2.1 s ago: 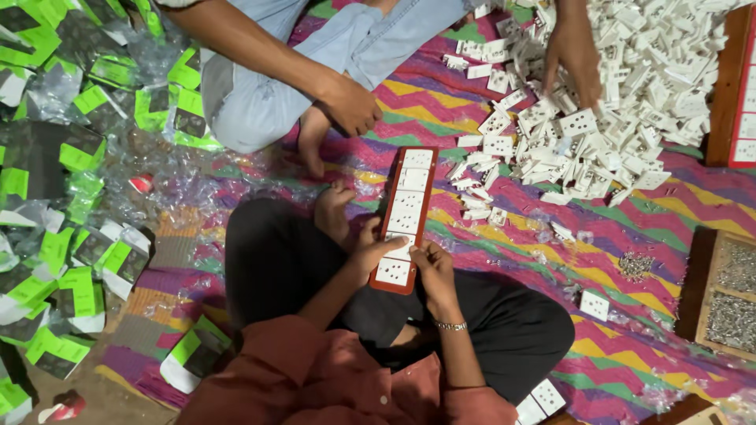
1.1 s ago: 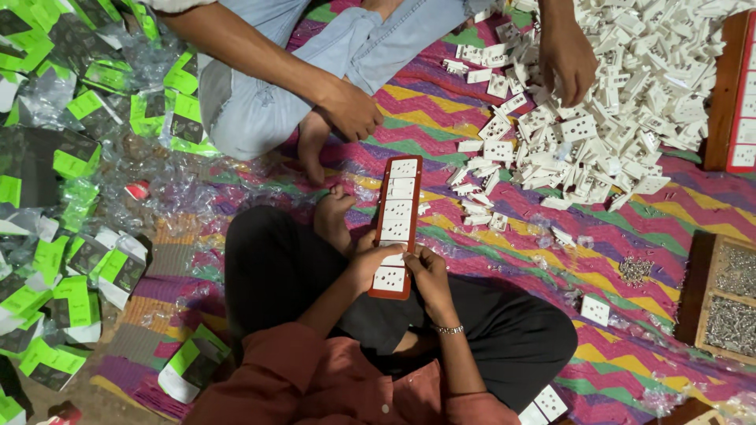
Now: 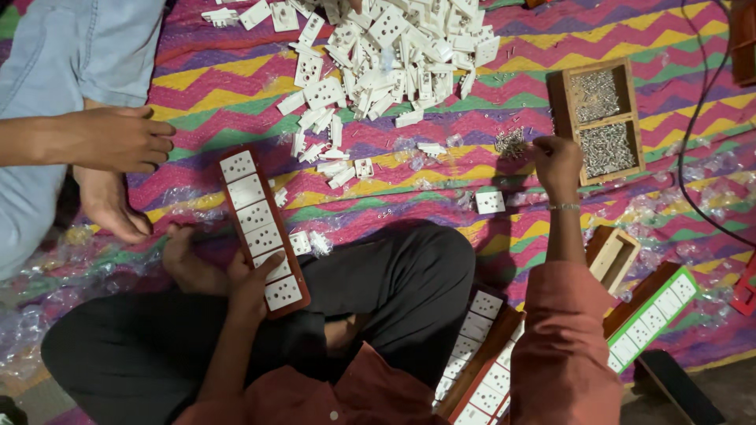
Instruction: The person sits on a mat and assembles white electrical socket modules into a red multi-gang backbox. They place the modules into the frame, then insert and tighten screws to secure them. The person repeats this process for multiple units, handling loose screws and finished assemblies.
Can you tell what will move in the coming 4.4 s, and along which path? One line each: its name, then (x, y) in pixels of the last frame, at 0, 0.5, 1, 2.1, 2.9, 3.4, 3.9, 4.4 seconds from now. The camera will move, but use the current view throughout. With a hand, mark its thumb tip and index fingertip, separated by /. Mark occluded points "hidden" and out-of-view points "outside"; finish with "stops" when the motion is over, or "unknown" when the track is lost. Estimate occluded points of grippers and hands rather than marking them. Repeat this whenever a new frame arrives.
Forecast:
red faceplate with white socket modules: (261, 230) (267, 227) (275, 224) (266, 222) (274, 233) (281, 235) stops
left hand: (281, 253)/(266, 241) (286, 250)/(271, 239) (293, 243)/(280, 232) (283, 243)/(269, 227) (291, 244)/(275, 229) (297, 247)/(281, 235) (295, 255)/(276, 232) (297, 257)/(276, 233)
right hand: (529, 143)/(534, 136) (510, 133)/(510, 122) (502, 129)/(507, 127) (298, 229)/(299, 226) (292, 246)/(303, 238) (296, 248)/(305, 245) (304, 244)/(314, 238) (308, 249)/(318, 245)

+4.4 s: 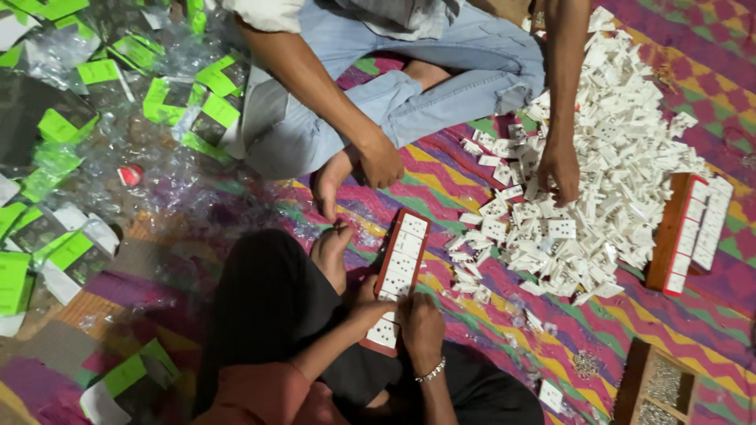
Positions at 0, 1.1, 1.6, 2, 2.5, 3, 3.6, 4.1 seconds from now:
red faceplate with white socket modules: (397, 281) (382, 283) (378, 272) (378, 270) (381, 271) stops
left hand: (403, 300)/(396, 272) (391, 300)/(383, 279) (386, 285)/(383, 265) (386, 278)/(383, 256) (390, 283)/(384, 259) (392, 285)/(387, 261) (388, 290)/(383, 263) (388, 292)/(381, 267)
right hand: (404, 301)/(412, 303) (379, 289)/(397, 290) (374, 275)/(375, 277) (378, 275)/(377, 272) (382, 278)/(380, 279) (384, 283)/(382, 280) (383, 286)/(382, 284) (384, 286)/(382, 287)

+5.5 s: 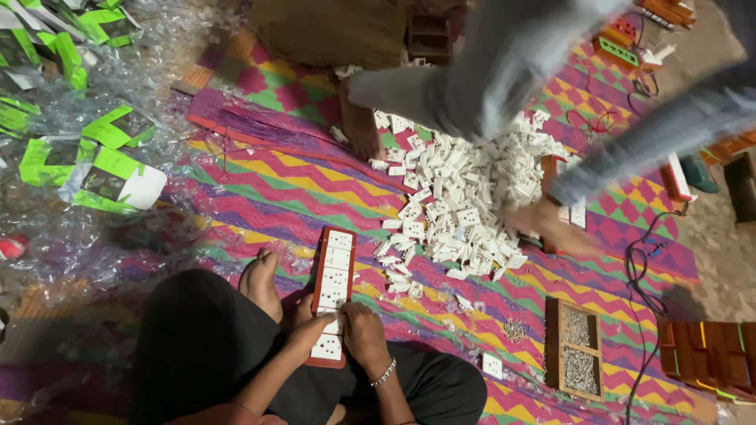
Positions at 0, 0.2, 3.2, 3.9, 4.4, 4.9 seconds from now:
red faceplate with white socket modules: (332, 296) (331, 295) (338, 309) stops
handful of small metal screws: hidden hidden hidden hidden (492, 225) (519, 341)
left hand: (340, 311)/(330, 285) (341, 309)/(331, 285) (353, 316)/(346, 288) (350, 315)/(342, 291) (351, 320)/(344, 299) (346, 326)/(338, 306)

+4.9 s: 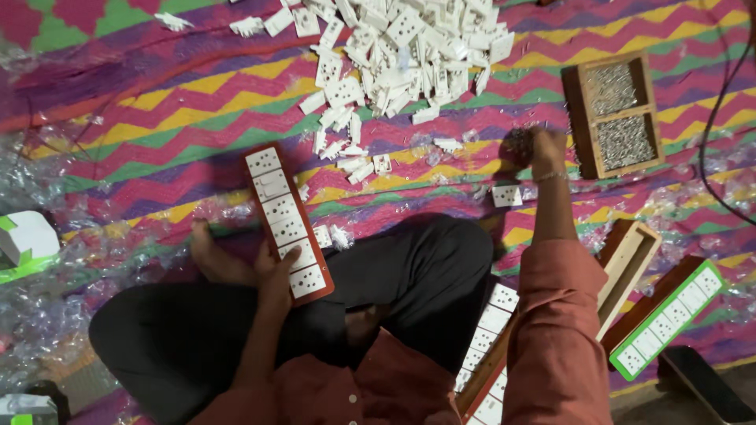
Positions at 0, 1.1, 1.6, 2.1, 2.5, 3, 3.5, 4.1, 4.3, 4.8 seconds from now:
red faceplate with white socket modules: (287, 223) (295, 224) (298, 225) (290, 225) (288, 225) (288, 226) (288, 228) (290, 220) (284, 220) (281, 204)
left hand: (300, 241)/(286, 223) (309, 247)/(293, 230) (311, 243)/(294, 223) (307, 243)/(286, 222) (304, 244)/(283, 223) (307, 245)/(285, 222) (312, 246)/(295, 233) (306, 242)/(296, 227) (293, 241)/(294, 227) (294, 216)/(305, 209)
right hand: (527, 114)/(521, 118) (538, 124)/(540, 118) (521, 123)/(521, 115) (340, 228)/(336, 225) (316, 244)/(313, 240) (327, 258)/(312, 249) (436, 183)/(434, 174) (533, 148)/(538, 143) (529, 145)/(539, 151) (530, 136)/(549, 141)

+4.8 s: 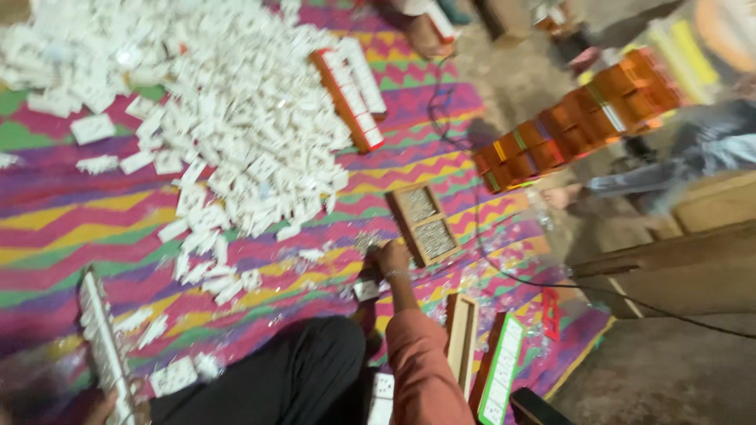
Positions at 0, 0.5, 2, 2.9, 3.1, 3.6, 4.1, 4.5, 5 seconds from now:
red faceplate with white socket modules: (109, 348) (134, 368) (130, 390) (139, 381) (139, 374) (139, 374) (146, 374) (149, 375) (148, 395)
left hand: (128, 359)/(144, 348) (137, 369)/(156, 357) (135, 396)/(159, 389) (143, 384)/(168, 383) (141, 386)/(168, 386) (137, 394)/(164, 391) (147, 398)/(167, 403) (147, 401)/(162, 403) (142, 415)/(168, 400)
right hand: (369, 243)/(384, 244) (221, 352)/(218, 348) (160, 410)/(158, 400) (153, 404)/(152, 395) (166, 396)/(161, 393) (162, 395)/(160, 391) (173, 380)/(172, 392) (165, 390)/(160, 386) (161, 398)/(156, 393)

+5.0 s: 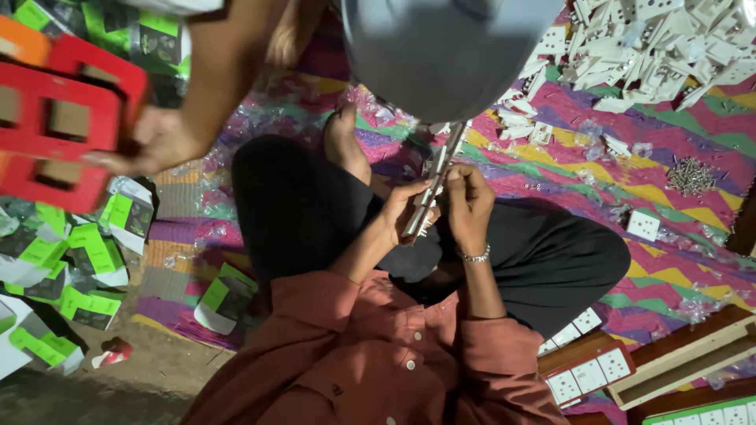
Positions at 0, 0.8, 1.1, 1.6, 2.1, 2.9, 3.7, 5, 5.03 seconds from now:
red faceplate with white socket modules: (439, 169) (443, 153) (436, 148) (438, 146) (443, 147) (444, 150) (438, 164) (434, 158) (435, 157)
left hand: (427, 180)/(446, 183) (426, 174)/(440, 180) (424, 169)/(434, 179) (425, 168)/(440, 174) (423, 173)/(435, 178) (429, 172)/(442, 182) (431, 174)/(433, 189) (435, 183)/(436, 156) (434, 183)/(435, 156)

